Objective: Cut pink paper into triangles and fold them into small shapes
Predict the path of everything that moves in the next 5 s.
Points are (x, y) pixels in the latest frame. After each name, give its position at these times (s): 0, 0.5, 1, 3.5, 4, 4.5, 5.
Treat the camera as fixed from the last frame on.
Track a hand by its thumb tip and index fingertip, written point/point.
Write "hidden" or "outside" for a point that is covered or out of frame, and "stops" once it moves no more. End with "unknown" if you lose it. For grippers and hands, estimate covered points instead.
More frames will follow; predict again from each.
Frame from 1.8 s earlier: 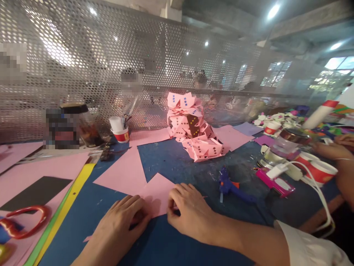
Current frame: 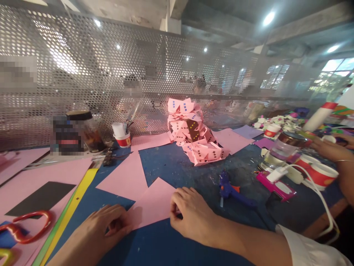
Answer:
left hand: (130, 224)/(123, 230) (122, 228)/(117, 233) (118, 228)/(115, 233) unknown

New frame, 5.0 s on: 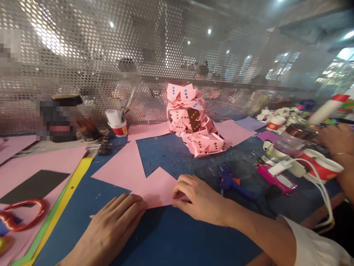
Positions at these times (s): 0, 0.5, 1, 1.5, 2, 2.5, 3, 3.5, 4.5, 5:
left hand: (141, 212)/(148, 209) (141, 211)/(148, 209) (142, 213)/(146, 212) (143, 209)/(142, 212) (140, 207)/(137, 210) (138, 207)/(133, 211) (136, 208)/(131, 213) (130, 211)/(128, 215) (129, 212)/(124, 215) (129, 211)/(123, 214)
right hand: (175, 204)/(176, 201) (172, 206)/(175, 208) (172, 204)/(177, 205) (173, 201)/(181, 201) (173, 200)/(183, 199) (175, 200)/(183, 198) (178, 198)/(185, 198) (181, 196)/(189, 197) (186, 195)/(193, 196) (189, 194)/(196, 195)

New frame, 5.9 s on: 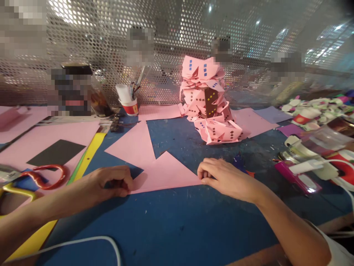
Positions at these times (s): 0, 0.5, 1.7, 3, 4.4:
left hand: (127, 189)/(127, 194) (128, 190)/(127, 195) (140, 191)/(146, 192) (148, 188)/(144, 191) (137, 189)/(136, 190)
right hand: (205, 178)/(204, 181) (190, 184)/(190, 187) (185, 186)/(188, 191) (184, 184)/(187, 187) (189, 183)/(195, 185)

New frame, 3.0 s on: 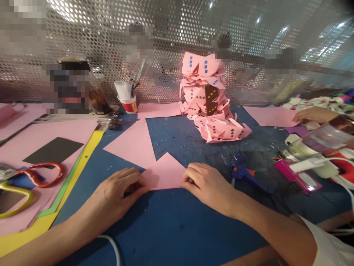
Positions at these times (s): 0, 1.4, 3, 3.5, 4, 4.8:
left hand: (148, 186)/(143, 189) (137, 187)/(135, 188) unknown
right hand: (184, 182)/(188, 185) (190, 181)/(195, 183) (193, 180)/(198, 183) stops

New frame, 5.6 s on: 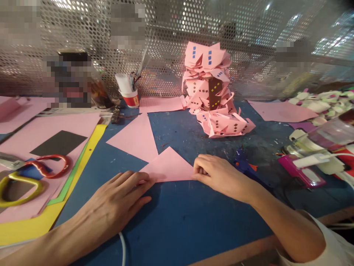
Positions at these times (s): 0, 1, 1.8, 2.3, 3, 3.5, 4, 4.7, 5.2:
left hand: (146, 196)/(155, 183) (155, 210)/(163, 183) (162, 210)/(169, 184) (167, 213)/(171, 183) (171, 210)/(177, 182) (171, 209)/(178, 181) (171, 210)/(178, 182) (170, 207)/(179, 181) (172, 206)/(182, 181)
right hand: (195, 174)/(201, 177) (196, 174)/(201, 177) (194, 174)/(201, 176) (195, 174)/(200, 177) (197, 174)/(200, 177) (183, 176)/(184, 176) (193, 176)/(192, 177) (204, 175)/(203, 176) (209, 174)/(210, 177)

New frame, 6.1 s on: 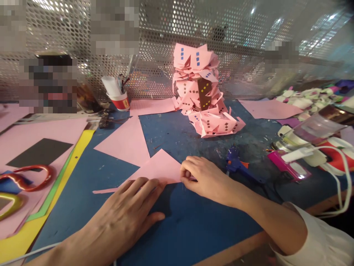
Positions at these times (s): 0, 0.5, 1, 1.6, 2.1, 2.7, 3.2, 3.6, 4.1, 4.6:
left hand: (164, 209)/(166, 188) (153, 214)/(157, 188) (129, 208)/(137, 191) (123, 194)/(134, 189) (124, 194)/(134, 189) (125, 193)/(134, 188) (124, 193)/(134, 187) (125, 192)/(134, 187) (126, 193)/(134, 185) (126, 193)/(135, 188)
right hand: (186, 177)/(186, 179) (187, 177)/(187, 179) (186, 177)/(186, 180) (182, 179)/(186, 181) (183, 179)/(185, 180) (184, 169)/(183, 172) (183, 172)/(184, 175) (180, 180)/(182, 180) stops

